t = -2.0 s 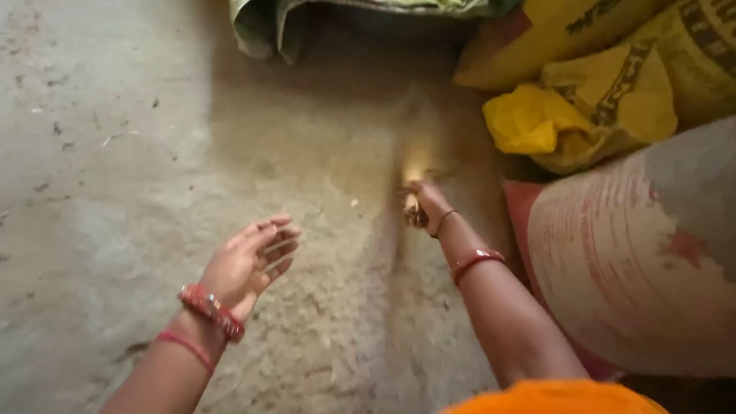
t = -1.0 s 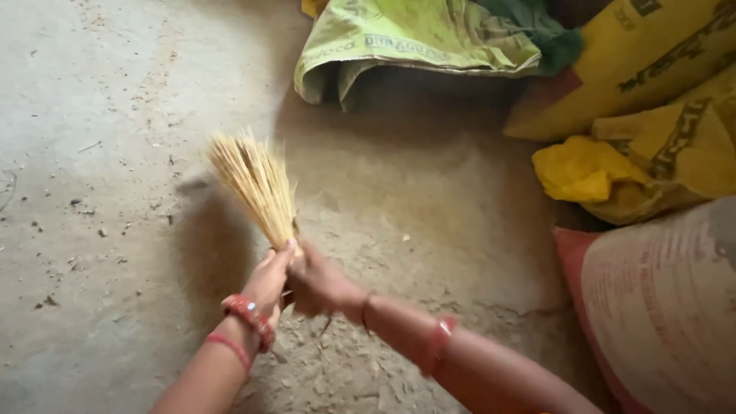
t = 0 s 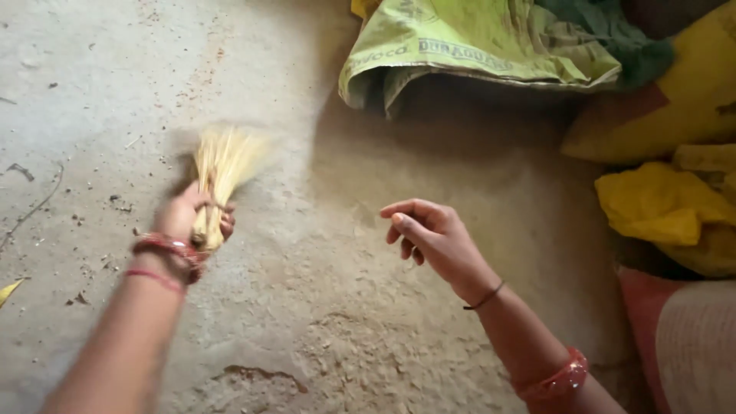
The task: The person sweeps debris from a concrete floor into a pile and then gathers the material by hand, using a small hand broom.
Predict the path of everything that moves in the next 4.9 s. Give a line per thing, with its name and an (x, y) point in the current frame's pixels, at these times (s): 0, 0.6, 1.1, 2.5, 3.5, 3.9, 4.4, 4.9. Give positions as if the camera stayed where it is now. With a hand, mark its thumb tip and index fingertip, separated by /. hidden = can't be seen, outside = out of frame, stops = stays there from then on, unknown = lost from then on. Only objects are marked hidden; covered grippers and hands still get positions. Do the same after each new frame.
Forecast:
small straw hand broom: (222, 182) (263, 289) (240, 316) (153, 268) (125, 298) outside (208, 376) (15, 329)
left hand: (211, 191)/(221, 176) (225, 307)/(246, 263) (198, 333)/(214, 297) (142, 305)/(131, 256) (128, 353)/(142, 318) outside outside/(99, 410) outside/(154, 398)
right hand: (397, 215)/(383, 214) (378, 224)/(364, 224) (361, 242)/(346, 241) (316, 312)/(306, 304) (216, 334)/(224, 345) (319, 390)/(324, 388) (252, 360)/(256, 350) (86, 355)/(91, 319)

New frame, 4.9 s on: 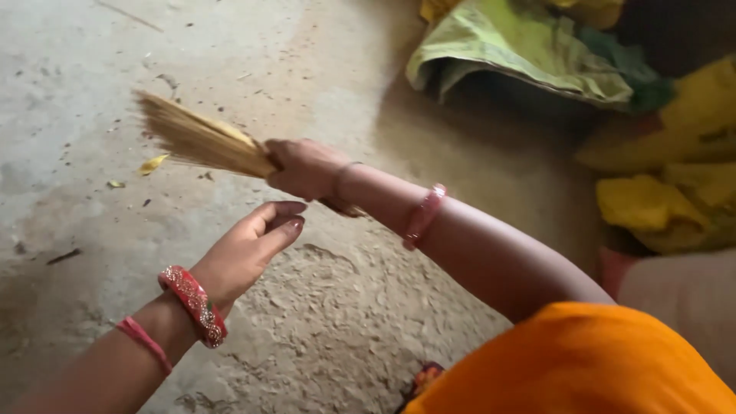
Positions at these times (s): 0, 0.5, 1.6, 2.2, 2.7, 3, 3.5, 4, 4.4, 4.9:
small straw hand broom: (236, 152) (204, 134) (60, 343) (80, 334) (88, 320) (94, 328) (100, 319) (106, 266) (170, 247) (242, 188)
left hand: (297, 223)/(305, 211) (399, 288)/(366, 216) outside unknown
right hand: (270, 178)/(267, 163) (254, 157)/(244, 152) (196, 333)/(185, 281) (214, 320)/(206, 280) (201, 310)/(197, 266) (211, 317)/(207, 282) (218, 311)/(217, 281) (214, 265)/(221, 233) (235, 242)/(229, 241) (306, 201)/(305, 208)

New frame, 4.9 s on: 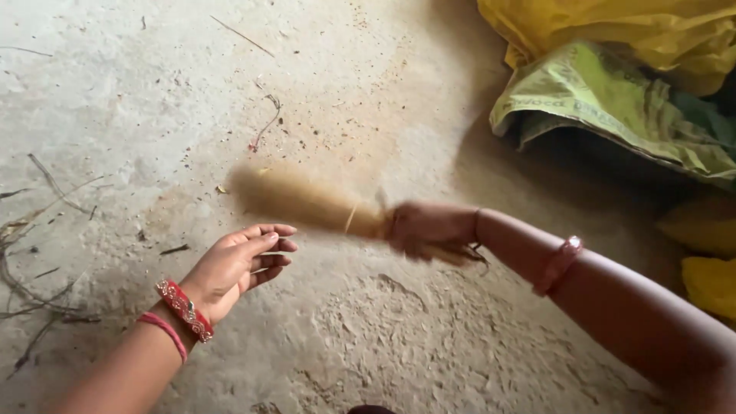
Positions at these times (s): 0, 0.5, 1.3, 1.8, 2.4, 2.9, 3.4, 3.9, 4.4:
small straw hand broom: (339, 215) (306, 225) (302, 173) (266, 182) (213, 296) (188, 352) (161, 374) (133, 345) (125, 296)
tangle of long dry twigs: (14, 232) (14, 232) (14, 232) (14, 232) (14, 232) (14, 232) (14, 232) (14, 232) outside
left hand: (270, 237)/(287, 236) (250, 241)/(266, 240) (218, 262)/(224, 254) (178, 258)/(187, 248) (146, 272)/(155, 257) (160, 280)/(172, 269) (125, 295)/(135, 283) (134, 322)/(148, 313) (22, 348)/(19, 324)
right hand: (397, 237)/(393, 243) (350, 237)/(339, 234) (315, 206)/(315, 198) (289, 210)/(289, 194) (274, 301)/(263, 296) (247, 333)/(229, 319) (227, 370)/(235, 366) (212, 364)/(219, 361) (180, 330)/(181, 318)

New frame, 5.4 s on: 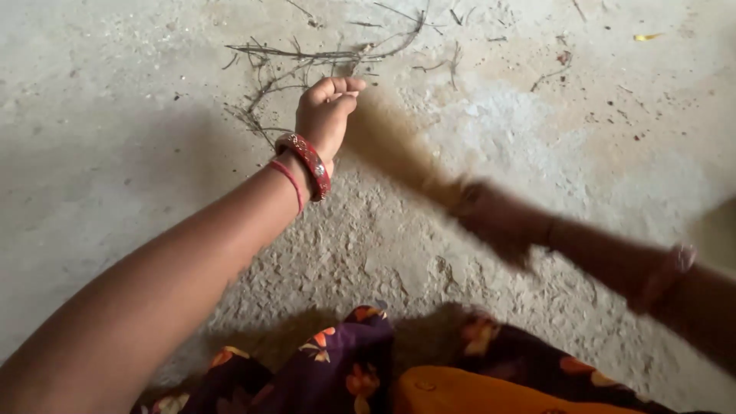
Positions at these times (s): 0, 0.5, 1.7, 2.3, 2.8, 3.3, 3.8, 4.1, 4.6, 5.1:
small straw hand broom: (420, 170) (402, 171) (347, 232) (459, 153) (473, 146) (463, 148) (348, 155) (346, 98) (305, 176) (304, 151)
tangle of long dry twigs: (316, 58) (316, 58) (316, 58) (316, 58) (316, 58) (316, 58) (316, 58) (351, 23) (358, 11) (358, 11)
left hand: (354, 99)/(363, 88) (341, 102)/(350, 93) (382, 127)/(386, 97) (388, 142)/(392, 115) (388, 210)/(380, 211) (384, 228)/(375, 224) (363, 257)/(349, 264) (346, 154)/(347, 155) (339, 200)/(344, 216) (335, 174)/(339, 190)
right hand: (453, 215)/(450, 220) (424, 206)/(426, 212) (404, 234)/(394, 232) (508, 176)/(487, 170) (498, 160)/(498, 160) (470, 178)/(471, 179) (382, 166)/(381, 170) (380, 139)/(367, 143) (397, 161)/(385, 174) (422, 152)/(412, 168)

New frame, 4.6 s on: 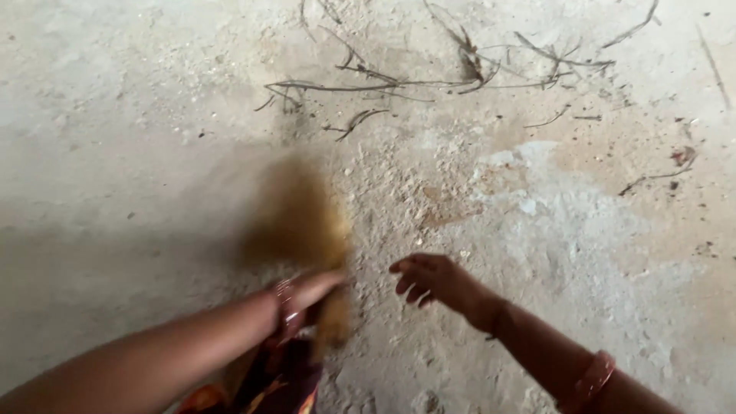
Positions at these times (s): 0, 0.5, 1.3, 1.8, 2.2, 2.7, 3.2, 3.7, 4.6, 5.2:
small straw hand broom: (313, 241) (321, 211) (356, 133) (309, 177) (290, 239) (357, 232) (478, 150) (406, 177) (429, 139) (395, 137)
tangle of long dry twigs: (397, 85) (397, 85) (401, 80) (389, 54) (417, 9) (428, 16) (506, 58) stops
left hand: (342, 279)/(346, 294) (348, 244)/(351, 260) (361, 176)/(376, 188) (252, 34)/(241, 8) (253, 32)/(262, 15) (299, 65)/(315, 63) (400, 144)/(407, 148) (412, 214)/(408, 204) (432, 177)/(429, 165) (399, 174)/(398, 161)
right hand: (405, 269)/(391, 273) (440, 264)/(427, 274) (363, 178)/(359, 202) (326, 192)/(328, 185) (337, 239)/(341, 222) (380, 265)/(379, 217) (480, 201)/(474, 180) (415, 393)/(423, 380) (630, 380)/(631, 379) (464, 375)/(468, 349)

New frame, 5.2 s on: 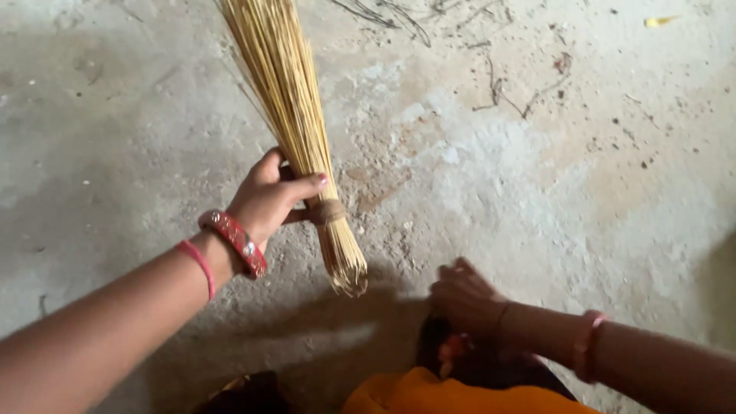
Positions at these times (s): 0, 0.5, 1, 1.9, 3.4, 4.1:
small straw hand broom: (301, 138) (313, 137) (410, 170) (392, 219) (364, 174) (483, 49)
tangle of long dry twigs: (379, 14) (379, 14) (379, 14) (379, 14) (379, 14) outside
left hand: (321, 180)/(314, 161) (333, 191)/(323, 168) (320, 211)/(328, 213) (412, 96)/(404, 123) (412, 57)/(405, 14) (367, 70)/(363, 20)
right hand: (441, 337)/(438, 312) (514, 234)/(520, 212) (448, 189)/(440, 191) (447, 227)/(432, 220) (440, 137)/(432, 148) (466, 70)/(465, 85)

